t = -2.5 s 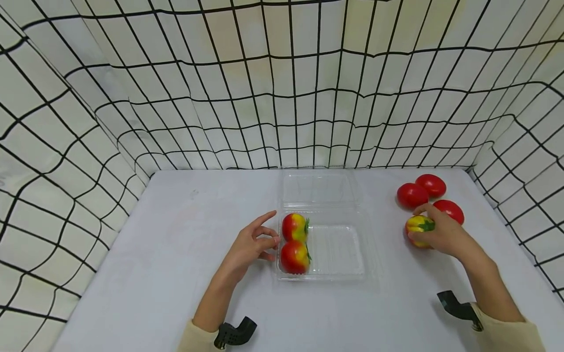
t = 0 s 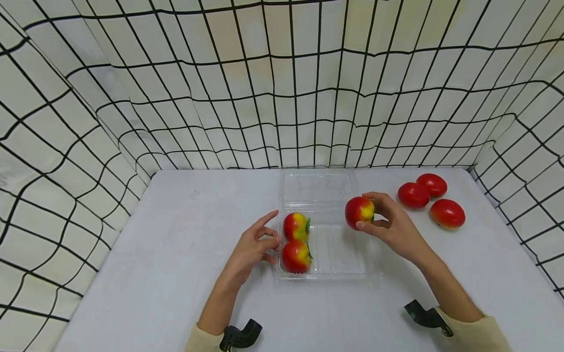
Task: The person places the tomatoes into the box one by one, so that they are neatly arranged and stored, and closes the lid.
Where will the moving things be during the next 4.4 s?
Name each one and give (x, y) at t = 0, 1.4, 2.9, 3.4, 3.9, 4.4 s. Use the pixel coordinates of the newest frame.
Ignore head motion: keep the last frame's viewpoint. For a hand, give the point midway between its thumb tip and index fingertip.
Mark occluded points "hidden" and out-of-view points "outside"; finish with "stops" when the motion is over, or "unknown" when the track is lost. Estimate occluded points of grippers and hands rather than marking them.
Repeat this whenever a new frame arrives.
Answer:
red and yellow tomato: (360, 212) (337, 221) (325, 226) (322, 228) stops
right hand: (349, 211) (327, 219) (315, 226) (311, 228) stops

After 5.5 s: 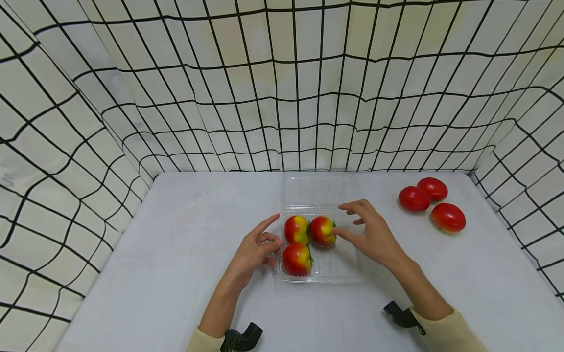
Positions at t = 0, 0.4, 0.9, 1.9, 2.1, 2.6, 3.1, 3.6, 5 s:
red and yellow tomato: (414, 199) (414, 199) (414, 199) (414, 199) (414, 199) (415, 198) (414, 199) (411, 199) (392, 203)
right hand: (325, 219) (339, 210) (359, 200) (386, 193) (392, 192) (396, 195) (400, 194) (396, 198) (382, 201)

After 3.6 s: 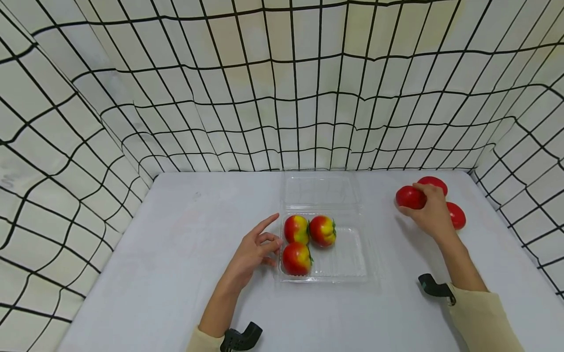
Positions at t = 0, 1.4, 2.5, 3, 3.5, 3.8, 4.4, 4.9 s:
red and yellow tomato: (411, 198) (391, 202) (387, 203) (381, 201) (375, 204) (371, 206) (363, 209) (356, 213)
right hand: (395, 197) (382, 200) (370, 197) (366, 197) (359, 201) (358, 202) (353, 206) (347, 211)

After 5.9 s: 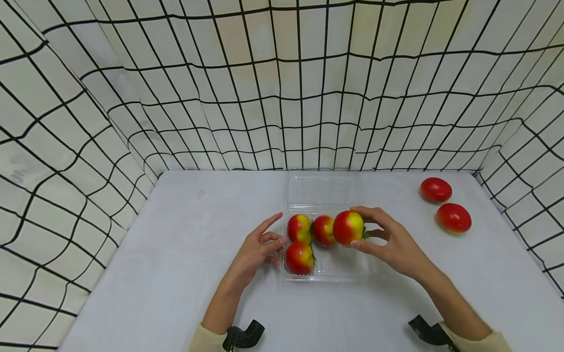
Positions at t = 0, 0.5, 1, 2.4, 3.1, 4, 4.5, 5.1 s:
red and yellow tomato: (348, 228) (344, 239) (337, 249) (327, 257) stops
right hand: (340, 226) (335, 236) (327, 245) (316, 256) (317, 255) (343, 232) (368, 218) (392, 210)

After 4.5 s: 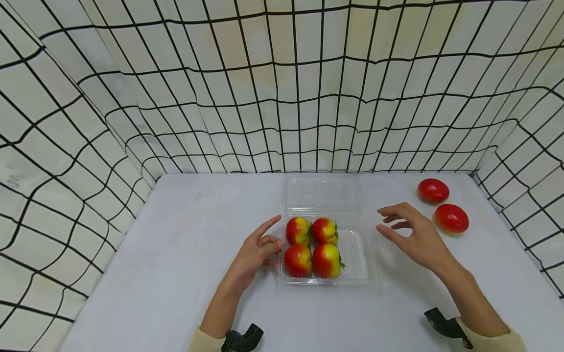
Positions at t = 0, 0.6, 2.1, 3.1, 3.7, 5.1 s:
red and yellow tomato: (451, 219) (451, 219) (451, 216) (452, 218) (450, 217) (428, 216)
right hand: (366, 220) (390, 212) (431, 208) (444, 216) (442, 215) (418, 215)

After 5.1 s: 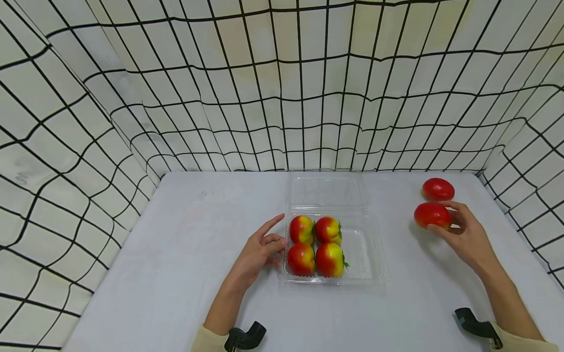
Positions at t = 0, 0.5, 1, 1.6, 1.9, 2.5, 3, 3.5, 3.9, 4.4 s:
red and yellow tomato: (433, 216) (427, 216) (423, 215) (419, 213) (414, 214) (404, 216) (392, 215) (383, 213) (373, 214) (362, 217)
right hand: (423, 215) (414, 213) (410, 212) (405, 209) (400, 210) (391, 213) (383, 212) (375, 210) (364, 211) (352, 215)

